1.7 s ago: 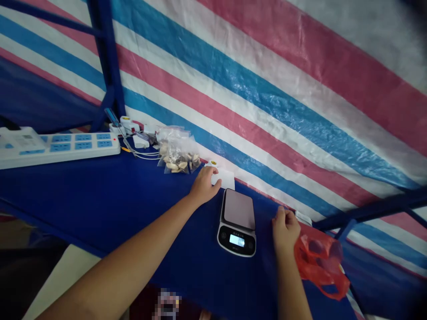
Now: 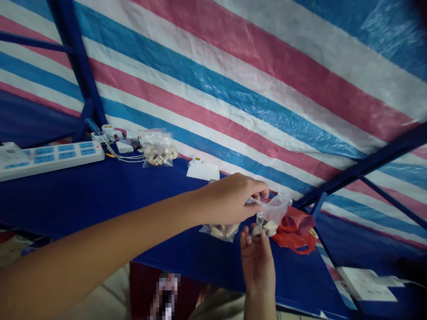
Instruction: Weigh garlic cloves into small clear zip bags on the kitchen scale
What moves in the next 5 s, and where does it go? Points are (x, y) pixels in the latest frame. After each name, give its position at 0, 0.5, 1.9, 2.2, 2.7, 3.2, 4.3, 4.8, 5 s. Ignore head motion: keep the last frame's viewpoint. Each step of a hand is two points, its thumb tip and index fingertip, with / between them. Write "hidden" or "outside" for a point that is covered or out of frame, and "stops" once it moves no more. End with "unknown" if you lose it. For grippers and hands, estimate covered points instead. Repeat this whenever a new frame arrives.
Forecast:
small clear zip bag (initially with garlic): (257, 218) (260, 227) (312, 242) (289, 227) (278, 220) (275, 221) (287, 213) (313, 258) (291, 266)
red plastic carrier bag: (294, 231) (294, 231) (287, 227) (271, 228) (269, 233) (268, 234) (273, 235) stops
left hand: (260, 208)/(266, 206) (271, 202)/(276, 201) (290, 206)/(281, 213) (277, 201)/(278, 203) (272, 224)/(268, 215) (266, 219)/(268, 214) (269, 196)/(269, 193) (302, 266)/(303, 213) (268, 272)/(274, 230)
right hand: (261, 229)/(259, 228) (270, 240)/(257, 224) (299, 250)/(325, 243) (287, 232)/(288, 213) (277, 229)/(270, 215) (278, 230)/(270, 213) (306, 211)/(311, 212) (362, 272)/(377, 278) (327, 269)/(335, 275)

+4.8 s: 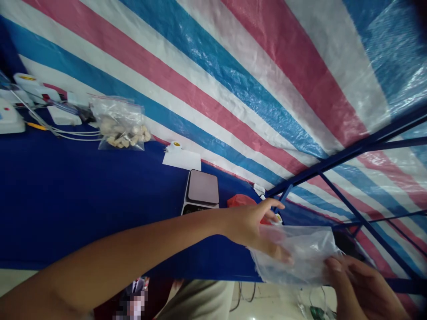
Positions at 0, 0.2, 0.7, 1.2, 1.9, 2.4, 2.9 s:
small clear zip bag (initially with garlic): (295, 253) (273, 260) (207, 257) (201, 253) (193, 250) (150, 216) (124, 216)
left hand: (289, 266)/(287, 210) (255, 271)/(259, 225) (200, 231)/(201, 220) (187, 226)/(192, 212) (184, 225)/(182, 215) (138, 190)/(134, 180) (129, 203)/(142, 185)
right hand: (329, 261)/(335, 261) (302, 259)/(304, 260) (233, 250)/(228, 247) (230, 238)/(221, 247) (223, 239)/(215, 248) (225, 236)/(219, 238) (111, 233)/(137, 199)

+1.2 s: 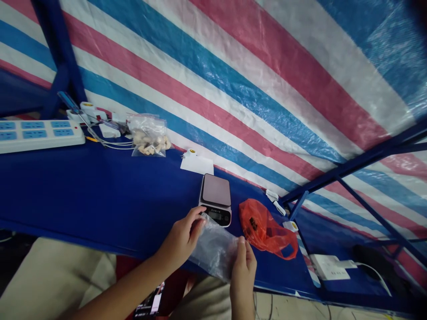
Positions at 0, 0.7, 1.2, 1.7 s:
small clear zip bag (initially with garlic): (215, 248) (208, 244) (172, 212) (152, 209)
left hand: (203, 221)/(206, 210) (200, 220)/(198, 212) (163, 188)/(159, 181) (155, 199)/(164, 186)
right hand: (242, 237)/(234, 247) (235, 236)/(227, 246) (237, 235)/(231, 239) (144, 221)/(162, 195)

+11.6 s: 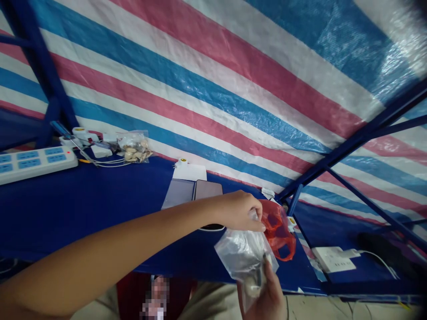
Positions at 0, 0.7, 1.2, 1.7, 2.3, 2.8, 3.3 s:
larger clear zip bag (initially with garlic): (247, 256) (264, 258) (287, 257) (308, 256) (263, 218) (260, 218) (263, 222)
red plastic carrier bag: (278, 228) (278, 228) (272, 227) (262, 225) (250, 228) (243, 226) (243, 226)
left hand: (267, 231)/(256, 225) (277, 219)/(266, 217) (269, 234)/(280, 221) (263, 202)/(263, 200) (259, 227)/(266, 210) (250, 217)/(261, 212) (254, 213)/(261, 214)

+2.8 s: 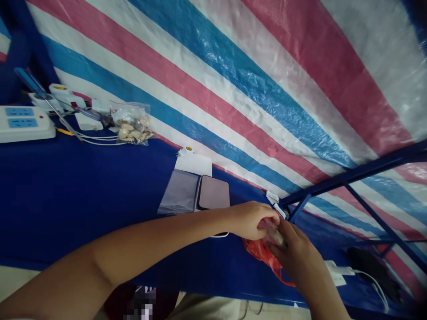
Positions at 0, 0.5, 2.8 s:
larger clear zip bag (initially with garlic): (272, 232) (275, 236) (282, 245)
left hand: (265, 233)/(279, 230) (271, 229)/(279, 233) (275, 231)/(279, 234)
right hand: (272, 237)/(272, 221) (271, 239)/(274, 225) (280, 257)/(300, 237)

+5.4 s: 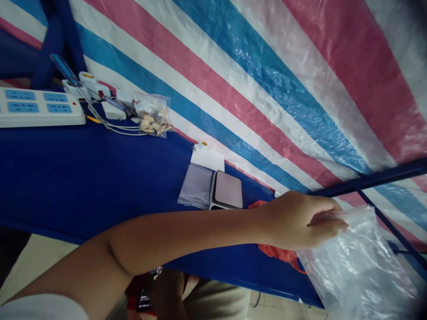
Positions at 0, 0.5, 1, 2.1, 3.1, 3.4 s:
larger clear zip bag (initially with garlic): (357, 267) (342, 260) (326, 278) (157, 190) (145, 189) (149, 184)
left hand: (357, 235)/(339, 236) (344, 230)/(323, 231) (335, 247)/(317, 240) (140, 178)/(133, 166) (130, 194)/(134, 172) (132, 185)/(129, 165)

